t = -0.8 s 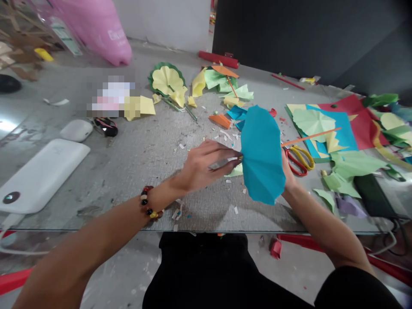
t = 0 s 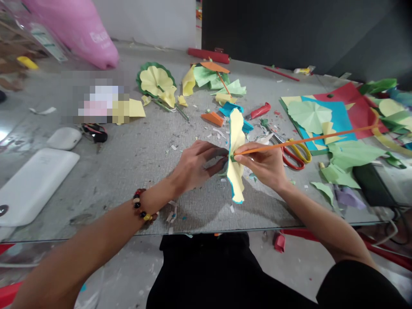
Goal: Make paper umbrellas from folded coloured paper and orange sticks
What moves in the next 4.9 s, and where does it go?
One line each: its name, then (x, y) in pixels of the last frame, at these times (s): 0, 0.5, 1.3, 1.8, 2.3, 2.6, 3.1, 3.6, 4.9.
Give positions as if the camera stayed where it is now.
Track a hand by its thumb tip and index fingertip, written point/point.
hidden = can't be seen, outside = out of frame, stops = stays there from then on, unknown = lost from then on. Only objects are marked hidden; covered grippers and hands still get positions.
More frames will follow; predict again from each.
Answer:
blue and yellow paper umbrella with orange stick: (236, 155) (233, 157) (238, 156) (237, 155) (233, 155) (235, 157) (237, 155) (237, 156) (229, 147)
left hand: (228, 161)/(231, 156) (224, 165)/(228, 157) (227, 158)/(229, 155) (226, 157)/(228, 155) (220, 157)/(226, 157) (221, 159)/(223, 163) (227, 158)/(230, 157) (226, 157)/(228, 157) (226, 154)/(226, 154)
right hand: (235, 158)/(236, 155) (236, 157)/(234, 156) (237, 157)/(237, 155) (236, 158)/(237, 155) (237, 157)/(237, 156) (237, 159)/(238, 157) (236, 158)/(237, 157) (235, 159)/(236, 157) (245, 149)/(253, 148)

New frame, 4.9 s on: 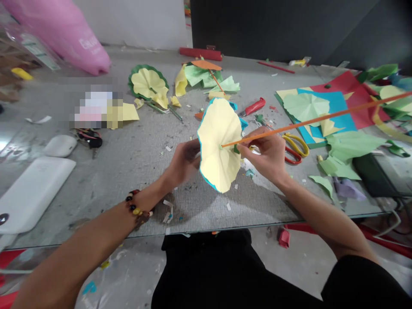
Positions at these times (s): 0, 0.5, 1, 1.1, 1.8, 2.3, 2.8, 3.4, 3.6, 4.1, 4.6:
blue and yellow paper umbrella with orange stick: (220, 145) (222, 148) (223, 151) (224, 152) (225, 157) stops
right hand: (237, 146)/(245, 145) (235, 148)/(232, 150) (229, 155)/(228, 155) (230, 156)/(229, 154) (229, 162)/(230, 159) (230, 158)/(229, 156) stops

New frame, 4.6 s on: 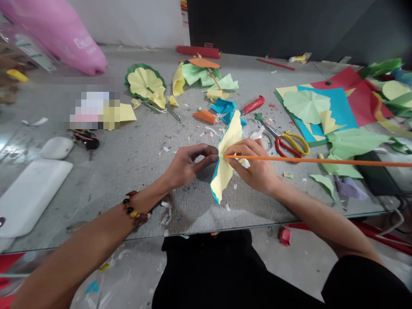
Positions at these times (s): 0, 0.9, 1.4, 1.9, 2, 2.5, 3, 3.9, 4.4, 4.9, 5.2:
blue and yellow paper umbrella with orange stick: (225, 156) (189, 112) (177, 114) (174, 116) (174, 115) (173, 109) (172, 108) (169, 104) (170, 104) (189, 74) (191, 84)
left hand: (218, 157)/(218, 158) (182, 121)/(183, 123) (173, 121)/(175, 120) (166, 127)/(171, 124) (166, 127)/(170, 125) (169, 117)/(169, 119) (168, 116)/(168, 115) (165, 113)/(165, 113) (164, 111)/(163, 112) (176, 81)/(177, 81) (174, 80)/(174, 78)
right hand: (227, 158)/(226, 157) (250, 138)/(247, 136) (239, 156)/(234, 154) (243, 159)/(238, 160) (242, 158)/(236, 158) (242, 158)/(228, 154) (245, 158)/(227, 153) (240, 165)/(222, 160) (231, 177)/(218, 173) (234, 176)/(225, 174) (233, 172)/(217, 167)

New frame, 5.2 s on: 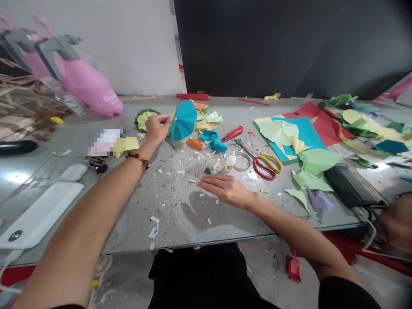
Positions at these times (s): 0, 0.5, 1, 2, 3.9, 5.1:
left hand: (171, 120)/(171, 118) (158, 160)/(160, 158) (154, 171)/(162, 162) (150, 160)/(155, 155) (119, 143)/(96, 130) (121, 145)/(100, 125)
right hand: (212, 188)/(198, 184) (214, 187)/(205, 184) (211, 181)/(199, 182) (219, 188)/(207, 185) (219, 188)/(207, 184) (222, 190)/(209, 187)

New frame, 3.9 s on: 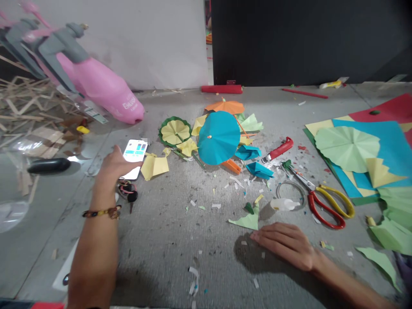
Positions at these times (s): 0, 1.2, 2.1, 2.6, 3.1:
smartphone with lit screen: (133, 159) (133, 153) (134, 153) (134, 153) (133, 149)

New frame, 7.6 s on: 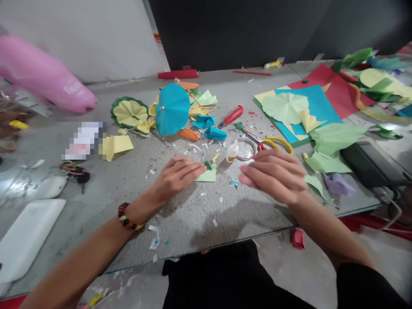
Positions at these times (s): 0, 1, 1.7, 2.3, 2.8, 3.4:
light green and yellow pleated paper circle: (285, 106) (285, 106) (285, 106) (282, 105) (288, 103) (210, 98)
left hand: (198, 173)/(208, 170) (191, 166)/(196, 163) (190, 166)/(197, 164) (191, 170)/(199, 168) (193, 171)/(203, 164) (185, 173)/(164, 134)
right hand: (239, 177)/(237, 173) (241, 153)/(232, 150) (256, 138)/(243, 131) (260, 110)/(277, 88) (270, 105)/(279, 115) (261, 92)/(246, 99)

